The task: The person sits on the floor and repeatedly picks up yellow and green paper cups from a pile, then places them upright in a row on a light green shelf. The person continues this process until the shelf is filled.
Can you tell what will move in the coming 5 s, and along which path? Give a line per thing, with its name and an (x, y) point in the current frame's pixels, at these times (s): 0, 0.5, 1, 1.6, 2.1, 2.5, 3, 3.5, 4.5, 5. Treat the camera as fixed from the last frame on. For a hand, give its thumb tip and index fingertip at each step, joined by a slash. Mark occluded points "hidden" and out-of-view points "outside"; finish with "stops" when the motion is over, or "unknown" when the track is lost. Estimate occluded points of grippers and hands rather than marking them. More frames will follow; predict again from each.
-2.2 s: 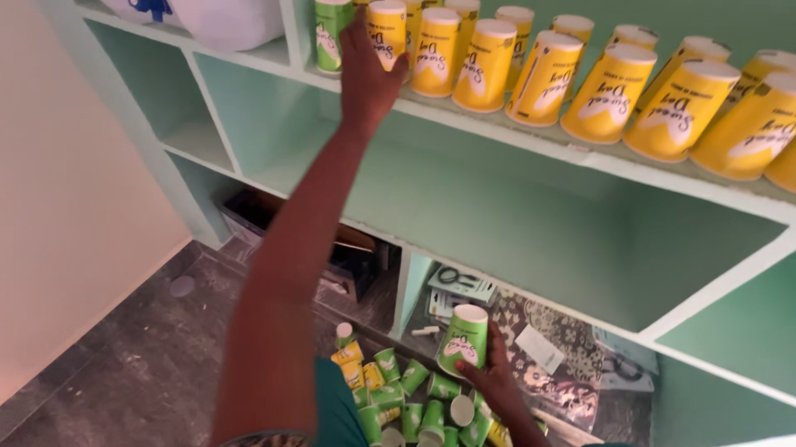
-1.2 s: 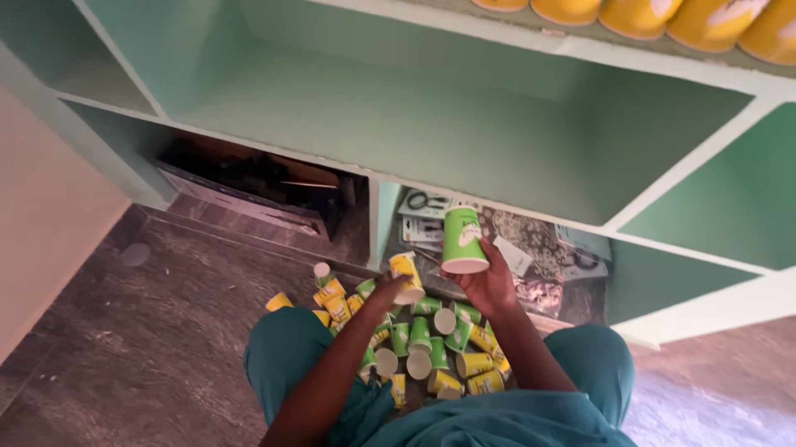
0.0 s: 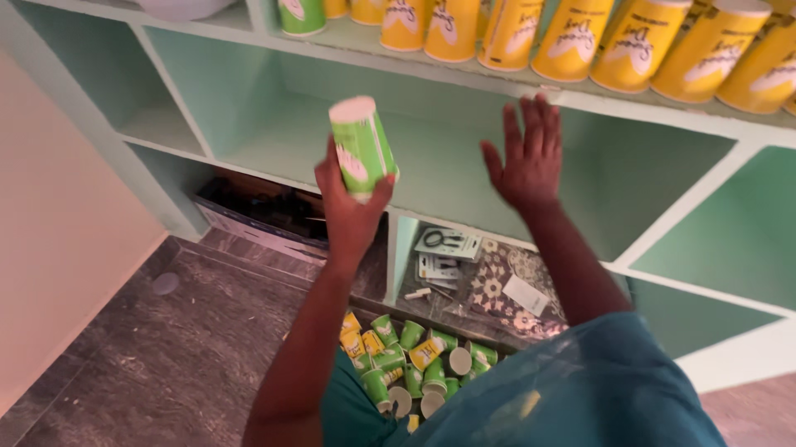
green paper cup: (362, 147) (336, 8) (365, 34) stops
green paper cup: (388, 359) (388, 359) (388, 359) (388, 359) hidden hidden hidden hidden (443, 276) (442, 244)
left hand: (389, 183)/(333, 141) (366, 53)/(302, 7) (392, 74)/(357, 35) (393, 109)/(363, 64) (424, 316)/(416, 298) (416, 326)/(408, 313) (410, 324)/(402, 310) (410, 323)/(402, 306) (453, 311)/(423, 263) (448, 275)/(410, 233)
right hand: (484, 145)/(510, 110) (499, 113)/(530, 82) (501, 114)/(533, 84) (495, 123)/(525, 87) (449, 343)/(449, 328) (445, 385)/(449, 373) (388, 346)/(386, 336) (391, 341)/(386, 337) (462, 301)/(461, 297) (495, 272)/(496, 264)

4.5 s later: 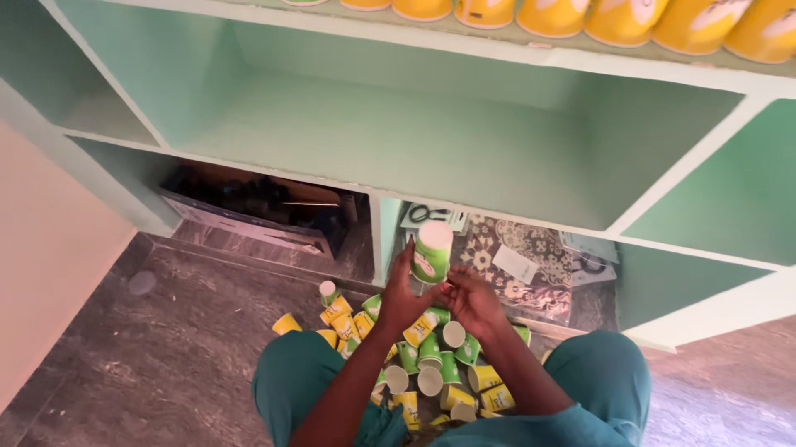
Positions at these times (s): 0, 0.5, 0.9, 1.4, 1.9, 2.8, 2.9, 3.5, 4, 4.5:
green paper cup: (432, 252) (428, 217) (362, 113) outside outside outside outside outside outside hidden
left hand: (445, 286)/(408, 238) (437, 250)/(391, 208) (385, 158)/(311, 119) (392, 34)/outside (411, 32)/outside (422, 73)/(401, 0) (423, 74)/outside (427, 76)/outside (424, 78)/(367, 4) (431, 256)/(422, 225)
right hand: (453, 274)/(451, 269) (487, 242)/(488, 233) (548, 145)/(576, 121) (569, 85)/(614, 49) (575, 82)/(618, 49) (575, 81)/(618, 47) (574, 81)/(618, 47) (571, 83)/(612, 47) (569, 86)/(613, 48) (458, 269)/(460, 256)

